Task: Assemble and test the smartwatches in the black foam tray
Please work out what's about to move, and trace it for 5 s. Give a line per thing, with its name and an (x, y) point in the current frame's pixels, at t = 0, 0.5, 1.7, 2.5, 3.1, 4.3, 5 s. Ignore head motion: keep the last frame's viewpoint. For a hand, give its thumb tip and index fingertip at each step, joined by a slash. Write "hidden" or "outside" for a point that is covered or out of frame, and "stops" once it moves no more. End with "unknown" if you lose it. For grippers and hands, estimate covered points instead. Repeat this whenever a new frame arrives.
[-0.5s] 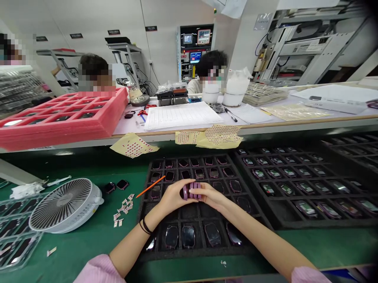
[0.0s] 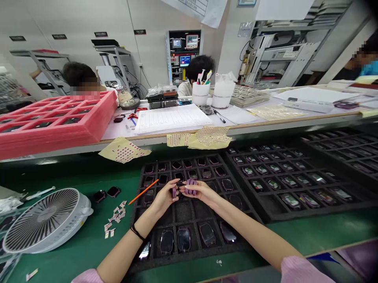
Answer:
stack of purple smartwatches: (191, 188) (190, 186) (191, 186) (191, 186) (190, 188) (185, 210) (187, 214)
purple smartwatch: (175, 191) (175, 191) (175, 190) (174, 189) (174, 190) hidden (142, 225)
left hand: (176, 185)/(179, 180) (177, 184)/(178, 178) (177, 184)/(177, 177) (177, 184)/(177, 177) (176, 185)/(177, 178) (148, 222)/(157, 209) (187, 225)/(187, 202)
right hand: (186, 187)/(183, 183) (186, 189)/(183, 183) (187, 188)/(184, 184) (187, 189)/(184, 184) (186, 190)/(183, 184) (178, 211)/(175, 203) (180, 214)/(174, 210)

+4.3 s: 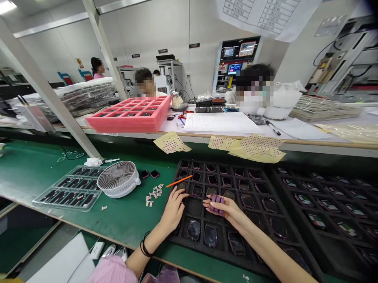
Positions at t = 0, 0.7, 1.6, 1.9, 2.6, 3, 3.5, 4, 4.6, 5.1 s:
stack of purple smartwatches: hidden hidden hidden hidden (264, 216) (287, 227) (317, 276) (281, 254) (265, 224) (266, 225)
left hand: (181, 203)/(190, 197) (217, 219)/(221, 198) (197, 214)/(206, 202) (195, 208)/(200, 195) (264, 225)/(268, 213) (280, 231)/(287, 224) (309, 270)/(307, 265) (272, 260)/(272, 249) (278, 226)/(275, 220) (272, 221)/(273, 220)
right hand: (212, 203)/(208, 196) (214, 206)/(207, 201) (227, 205)/(222, 199) (213, 223)/(211, 203) (282, 269)/(271, 253) outside/(297, 268) outside outside/(329, 281) (283, 244)/(276, 229) (288, 241)/(283, 228)

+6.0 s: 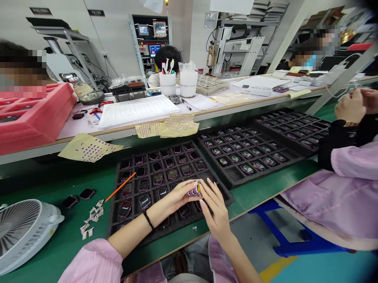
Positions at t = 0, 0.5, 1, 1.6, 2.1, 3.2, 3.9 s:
stack of purple smartwatches: (196, 190) (209, 204) (192, 205) (169, 207) (170, 201) (175, 198) (173, 204)
left hand: (198, 184)/(202, 181) (206, 205)/(206, 198) (196, 207)/(198, 193) (91, 220)/(90, 224) (89, 223)/(93, 225) (157, 210)/(168, 207) (161, 214)/(168, 217)
right hand: (203, 202)/(201, 185) (221, 201)/(215, 188) (195, 200)/(192, 186) (168, 195)/(163, 191) (171, 190)/(164, 188) (177, 184)/(166, 185) (172, 192)/(161, 189)

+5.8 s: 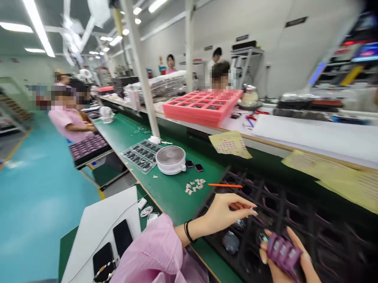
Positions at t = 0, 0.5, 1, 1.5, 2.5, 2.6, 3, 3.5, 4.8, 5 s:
stack of purple smartwatches: (283, 253) (295, 247) (300, 254) (276, 255) (308, 267) (303, 263) (304, 265) (310, 267) (289, 256) (291, 256)
left hand: (255, 210)/(253, 204) (288, 230)/(285, 230) (287, 238)/(295, 232) (257, 242)/(269, 242) (254, 205)/(253, 202) (284, 232)/(285, 229) (299, 246)/(301, 243) (290, 251)/(302, 248) (259, 276)/(281, 243) (260, 277)/(282, 248)
right hand: (300, 245)/(286, 227) (315, 249)/(307, 229) (312, 252)/(318, 236) (280, 251)/(295, 238) (338, 282)/(348, 261) (326, 273)/(339, 256) (317, 270)/(345, 262) (318, 268)/(353, 268) (309, 261)/(312, 245) (307, 262)/(316, 246)

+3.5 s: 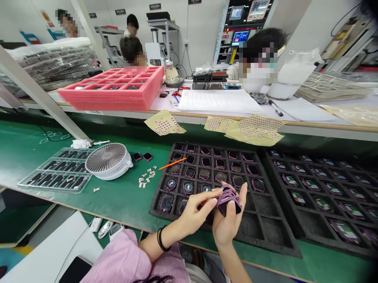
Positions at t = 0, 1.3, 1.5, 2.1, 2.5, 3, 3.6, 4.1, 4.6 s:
stack of purple smartwatches: (228, 201) (219, 200) (219, 200) (219, 198) (217, 196) (211, 198) (206, 208) (203, 218) (206, 213)
left hand: (216, 200)/(222, 192) (205, 229)/(213, 195) (206, 230)/(214, 197) (165, 168)/(167, 169) (153, 169)/(154, 172) (196, 195)/(203, 197) (202, 200)/(207, 203) (207, 210)/(209, 215) (210, 209)/(208, 197)
right hand: (231, 200)/(245, 186) (227, 197)/(228, 184) (226, 199)/(230, 184) (228, 193)/(228, 180) (226, 189)/(221, 178) (212, 185)/(200, 182) (205, 191)/(193, 197) (203, 196)/(191, 215) (208, 196)/(194, 200)

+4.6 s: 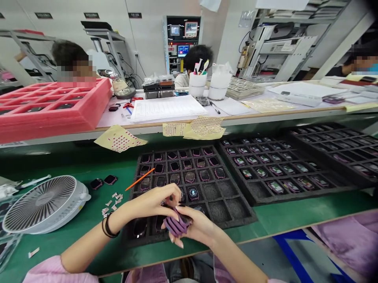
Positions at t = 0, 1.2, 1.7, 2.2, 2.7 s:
stack of purple smartwatches: (177, 224) (178, 179) (180, 184) (180, 180) (186, 174)
left hand: (179, 219)/(177, 206) (186, 185)/(181, 170) (189, 193)/(186, 175) (186, 192)/(181, 173) (174, 170)/(176, 166)
right hand: (177, 205)/(165, 214) (178, 176)/(174, 174) (180, 184)/(177, 180) (180, 178)/(178, 177) (181, 173)/(179, 170)

